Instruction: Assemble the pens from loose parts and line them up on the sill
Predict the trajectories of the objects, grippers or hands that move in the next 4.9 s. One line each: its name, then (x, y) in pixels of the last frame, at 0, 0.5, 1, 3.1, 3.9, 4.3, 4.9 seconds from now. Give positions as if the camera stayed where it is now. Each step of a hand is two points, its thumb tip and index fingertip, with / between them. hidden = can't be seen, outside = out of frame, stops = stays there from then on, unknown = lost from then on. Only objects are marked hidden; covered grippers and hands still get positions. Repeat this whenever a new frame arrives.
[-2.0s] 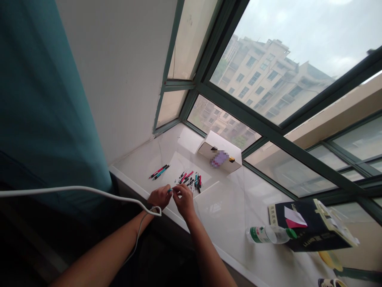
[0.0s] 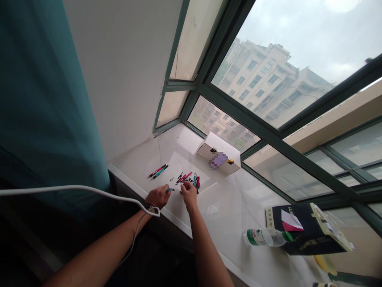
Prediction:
right hand: (182, 185)/(181, 182) (173, 189)/(172, 187) (175, 181)/(174, 181) unknown

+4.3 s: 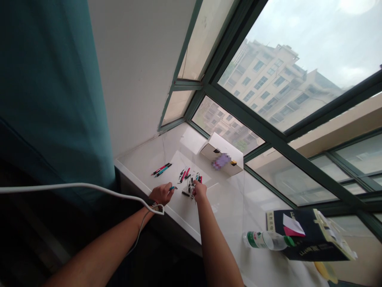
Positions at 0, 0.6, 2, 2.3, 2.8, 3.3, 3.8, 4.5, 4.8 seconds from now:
right hand: (194, 178)/(196, 181) (180, 182)/(180, 183) (201, 192)/(202, 190) (192, 184)/(192, 186) (191, 185)/(190, 183) (191, 178)/(190, 179) (189, 183)/(189, 184) (187, 184)/(187, 185) (184, 184)/(184, 185)

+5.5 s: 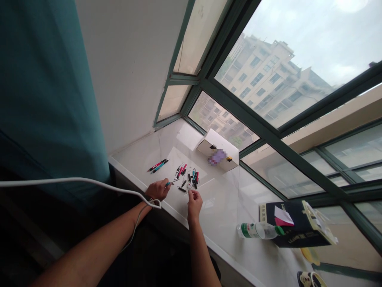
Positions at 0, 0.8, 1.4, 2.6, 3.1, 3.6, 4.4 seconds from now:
black pen grip section: hidden hidden hidden (186, 178) (181, 179) (180, 179) (172, 182)
right hand: (191, 191)/(190, 191) (201, 195)/(204, 192) (203, 189)/(199, 190) (193, 180)/(190, 178) (189, 180)/(185, 177) (191, 178)/(185, 177) (179, 181)/(178, 181)

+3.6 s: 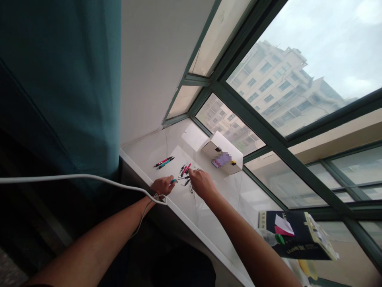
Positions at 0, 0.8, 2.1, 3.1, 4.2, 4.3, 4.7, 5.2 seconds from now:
teal pen barrel: (174, 181) (172, 182) (173, 183) (173, 183) (200, 188) (203, 193) (212, 208) (204, 206)
black pen grip section: (186, 178) (177, 180) (177, 180) (178, 180) (208, 175) (213, 179) (221, 196) (215, 198)
left hand: (175, 181)/(173, 183) (174, 182)/(173, 182) (175, 183)/(172, 183) (176, 182)/(172, 183) (208, 186)/(201, 198) (211, 190)/(204, 201) (221, 212)/(207, 220) (214, 212)/(203, 215)
right hand: (197, 178)/(191, 176) (185, 179)/(183, 179) (184, 181)/(183, 180) (184, 181)/(185, 179) (206, 174)/(198, 176) (211, 178)/(202, 180) (221, 198)/(208, 197) (214, 202)/(211, 210)

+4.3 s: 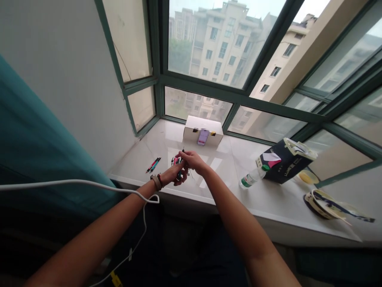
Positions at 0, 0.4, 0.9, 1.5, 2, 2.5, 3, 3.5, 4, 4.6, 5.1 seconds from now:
teal pen barrel: (181, 166) (189, 172) (185, 175) (183, 178) (184, 180) (183, 186) (177, 181) (174, 175) (175, 174) (175, 174) (169, 171)
thin pen refill: hidden hidden hidden hidden (193, 174) (203, 174) hidden hidden hidden hidden hidden
black pen grip section: (183, 152) (192, 160) (190, 164) (197, 162) (203, 160) (215, 164) (213, 175) (210, 175) (210, 176) (209, 176) (201, 173)
left hand: (184, 160)/(186, 172) (195, 171)/(190, 182) (193, 174)/(189, 181) (189, 178)/(184, 187) (190, 181)/(184, 188) (190, 187)/(190, 190) (180, 183)/(176, 185) (174, 176)/(172, 176) (176, 175)/(174, 176) (179, 174)/(179, 177) (175, 172)/(174, 176)
right hand: (179, 152)/(176, 158) (188, 160)/(184, 167) (185, 166)/(190, 174) (185, 168)/(179, 172) (198, 159)/(197, 165) (210, 162)/(210, 168) (208, 171)/(209, 177) (206, 174)/(204, 178) (206, 175)/(204, 178) (205, 175)/(203, 179) (198, 177)/(199, 178)

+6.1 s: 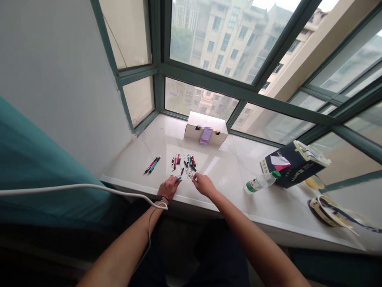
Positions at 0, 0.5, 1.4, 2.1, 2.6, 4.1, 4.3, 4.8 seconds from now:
black pen grip section: (198, 176) (198, 176) (198, 176) (198, 176) (198, 176) (198, 176) (198, 175) (194, 162)
small white pen part: (193, 181) (181, 177) hidden hidden hidden hidden hidden hidden
right hand: (193, 180)/(194, 180) (186, 178)/(184, 176) (196, 160)/(197, 160) (185, 155)/(186, 154) (182, 154)/(182, 154) (199, 172)/(201, 175) (200, 178)/(203, 178) (193, 165)/(195, 169)

